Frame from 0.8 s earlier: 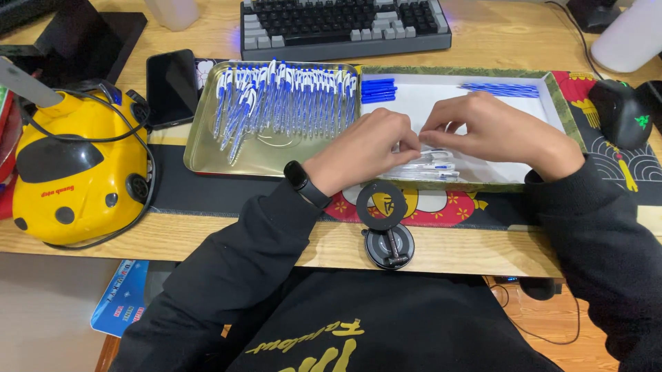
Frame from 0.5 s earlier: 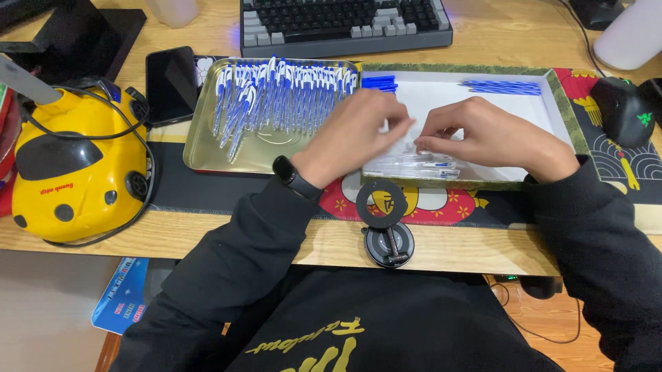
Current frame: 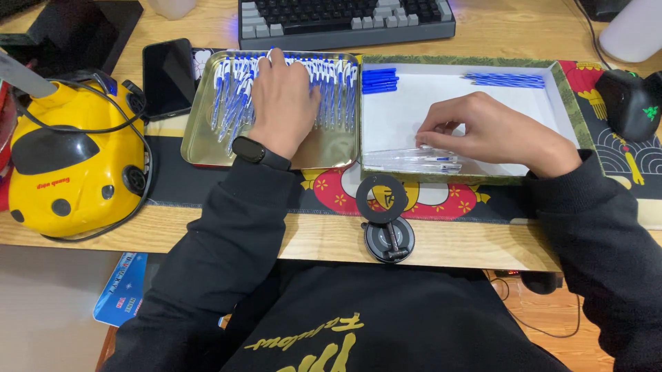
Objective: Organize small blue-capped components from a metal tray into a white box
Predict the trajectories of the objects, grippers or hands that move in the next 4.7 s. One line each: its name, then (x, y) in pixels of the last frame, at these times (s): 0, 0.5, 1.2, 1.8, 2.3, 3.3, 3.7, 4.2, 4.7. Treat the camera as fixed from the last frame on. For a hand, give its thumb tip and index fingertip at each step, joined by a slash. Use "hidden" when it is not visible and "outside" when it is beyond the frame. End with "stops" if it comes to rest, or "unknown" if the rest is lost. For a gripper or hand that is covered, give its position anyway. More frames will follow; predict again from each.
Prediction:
clear pen with white clip: hidden hidden (269, 56) (382, 57) (408, 102) (407, 88) (411, 88) (407, 85) (417, 93)
blue pen plunger piece: hidden hidden (271, 49) (399, 43) (431, 92) (426, 78) (428, 82) (422, 74) (447, 84)
left hand: (314, 88)/(297, 89) (293, 80)/(287, 64) (268, 85)/(279, 87) (373, 69)/(372, 79) (400, 109)/(404, 109) (394, 102)/(410, 91) (385, 115)/(412, 72) (384, 113)/(413, 63) (401, 102)/(420, 84)
right hand: (420, 141)/(424, 146) (421, 141)/(423, 145) (420, 141)/(422, 146) (420, 127)/(424, 131) (426, 104)/(420, 115) (398, 124)/(399, 137) (395, 124)/(399, 137) (398, 119)/(413, 145) (445, 67)/(454, 113)

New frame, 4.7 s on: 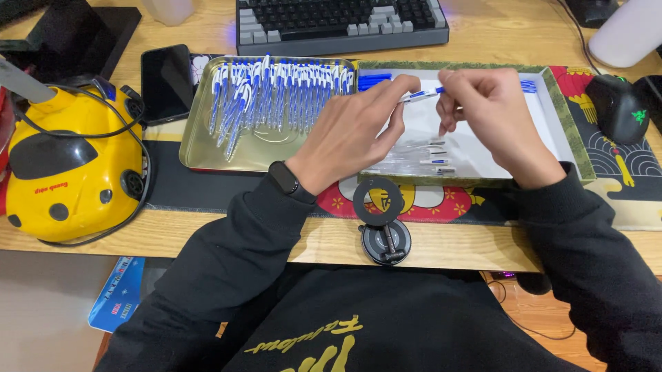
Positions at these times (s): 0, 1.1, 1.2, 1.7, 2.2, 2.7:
clear pen with white clip: (412, 98) hidden hidden hidden hidden (403, 125)
blue pen plunger piece: (441, 90) (406, 117) (380, 120) hidden hidden hidden
left hand: (397, 107)/(414, 89) (401, 101)/(421, 81) (398, 102)/(420, 76) (394, 100)/(417, 72) (402, 126)/(430, 113) (400, 131)/(427, 107)
right hand: (439, 73)/(448, 118) (414, 120)/(404, 120) (399, 121)/(404, 122) (387, 116)/(394, 111) (393, 120)/(390, 118) (382, 125)/(360, 116)

